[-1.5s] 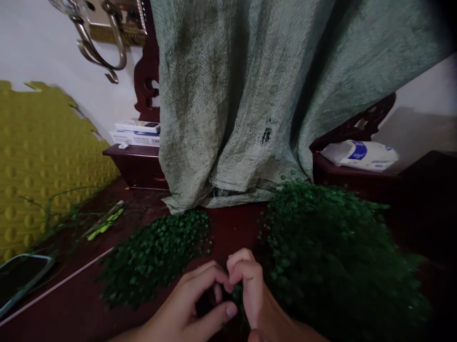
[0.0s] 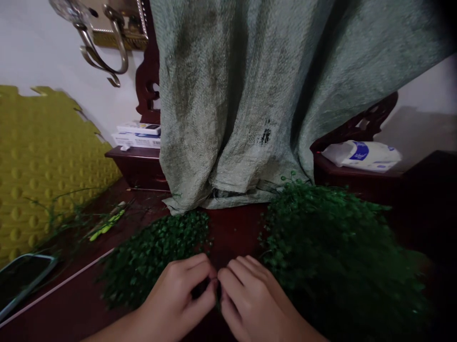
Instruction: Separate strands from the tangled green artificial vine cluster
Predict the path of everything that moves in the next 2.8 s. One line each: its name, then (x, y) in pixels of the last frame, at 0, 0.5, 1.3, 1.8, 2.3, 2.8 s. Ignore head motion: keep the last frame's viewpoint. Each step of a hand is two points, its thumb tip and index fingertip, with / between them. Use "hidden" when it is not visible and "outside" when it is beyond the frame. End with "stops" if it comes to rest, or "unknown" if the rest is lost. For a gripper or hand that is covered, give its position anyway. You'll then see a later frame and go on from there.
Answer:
small green artificial vine sprig: (218, 294) (218, 295) (218, 287) (234, 281) (232, 281) (233, 288)
left hand: (213, 279)/(214, 296) (214, 279)/(216, 296) (213, 274)/(217, 287) (203, 253)/(212, 251) (203, 251)/(212, 251) (204, 253)/(209, 258)
right hand: (230, 286)/(222, 296) (232, 287)/(226, 297) (228, 283)/(223, 289) (240, 280)/(220, 258) stops

